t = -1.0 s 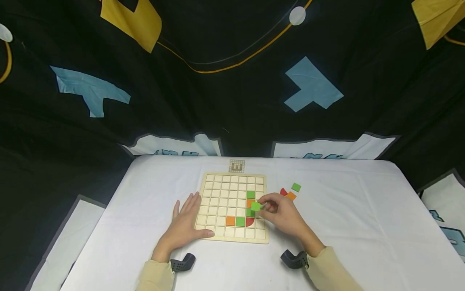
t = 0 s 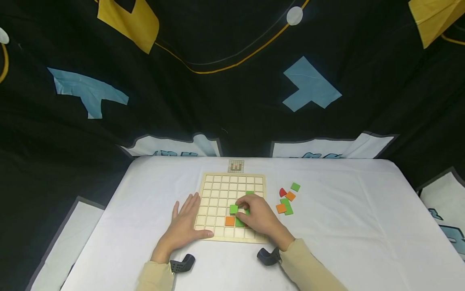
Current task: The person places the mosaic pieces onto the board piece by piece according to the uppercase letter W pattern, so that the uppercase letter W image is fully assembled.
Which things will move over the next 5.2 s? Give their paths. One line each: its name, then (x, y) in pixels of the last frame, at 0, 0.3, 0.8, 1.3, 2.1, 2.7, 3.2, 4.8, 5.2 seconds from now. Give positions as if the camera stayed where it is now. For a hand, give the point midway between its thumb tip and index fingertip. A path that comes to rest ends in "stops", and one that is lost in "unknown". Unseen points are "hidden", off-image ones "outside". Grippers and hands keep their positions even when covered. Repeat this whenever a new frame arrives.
right hand: (230, 209) (229, 209) (228, 211) (228, 211) (248, 199) (272, 198) (276, 205) (274, 206) (268, 206)

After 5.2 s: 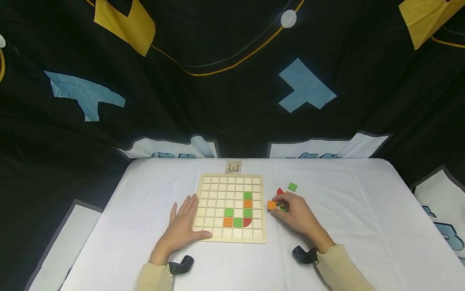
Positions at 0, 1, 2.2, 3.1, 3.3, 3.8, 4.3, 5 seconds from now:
orange square tile: (272, 205) (245, 206) (230, 203) stops
right hand: (266, 206) (240, 206) (225, 202) (225, 202) (225, 202) (225, 201) (227, 197) (254, 198)

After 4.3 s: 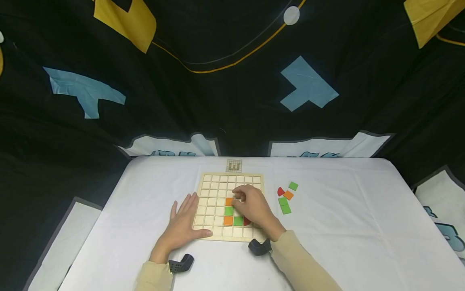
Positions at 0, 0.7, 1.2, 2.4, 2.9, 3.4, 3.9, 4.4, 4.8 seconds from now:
green square tile: (286, 210) hidden hidden (286, 209) (287, 210) (287, 208) (280, 207) (270, 207) (259, 208)
right hand: (228, 196) (254, 198) (274, 200) (281, 210) (284, 210) (282, 208) (276, 208) (265, 209) (255, 210)

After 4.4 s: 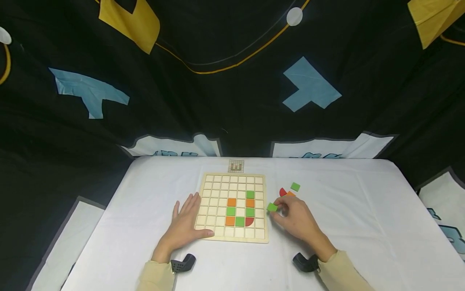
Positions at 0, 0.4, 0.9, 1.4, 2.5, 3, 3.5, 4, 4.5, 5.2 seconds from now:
green square tile: (272, 208) (261, 209) (247, 215) (235, 217) (221, 220) stops
right hand: (267, 209) (257, 210) (242, 216) (231, 218) (218, 219) (217, 219) (217, 219) (225, 210) (241, 200) (267, 192)

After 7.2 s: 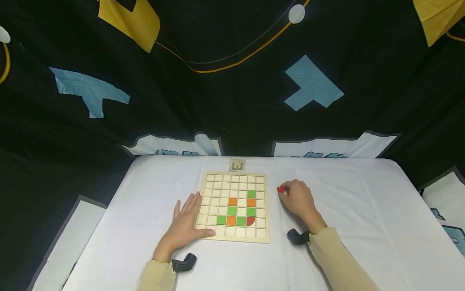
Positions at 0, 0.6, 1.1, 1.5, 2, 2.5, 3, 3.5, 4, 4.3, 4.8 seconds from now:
red quarter-circle tile: (281, 190) (279, 190) (269, 194) (259, 198) (243, 204) (226, 213) (216, 216) (213, 217) stops
right hand: (275, 190) (273, 190) (263, 194) (252, 198) (236, 205) (221, 213) (210, 216) stops

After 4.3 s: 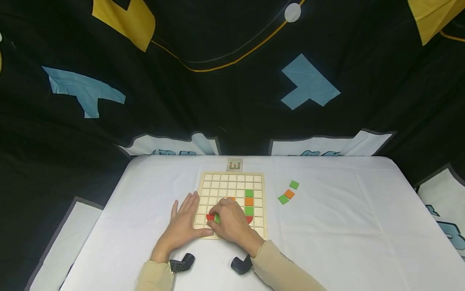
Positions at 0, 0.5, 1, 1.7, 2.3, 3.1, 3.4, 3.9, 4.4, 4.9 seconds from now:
green square tile: (283, 199) (283, 199) (283, 199) (283, 199) (284, 199) (279, 199) (279, 199) (279, 199) (276, 195) (266, 196)
right hand: (204, 217) (205, 215) (227, 202) (269, 195) (278, 198) (275, 198) (274, 198) (273, 198) (271, 196) (260, 197)

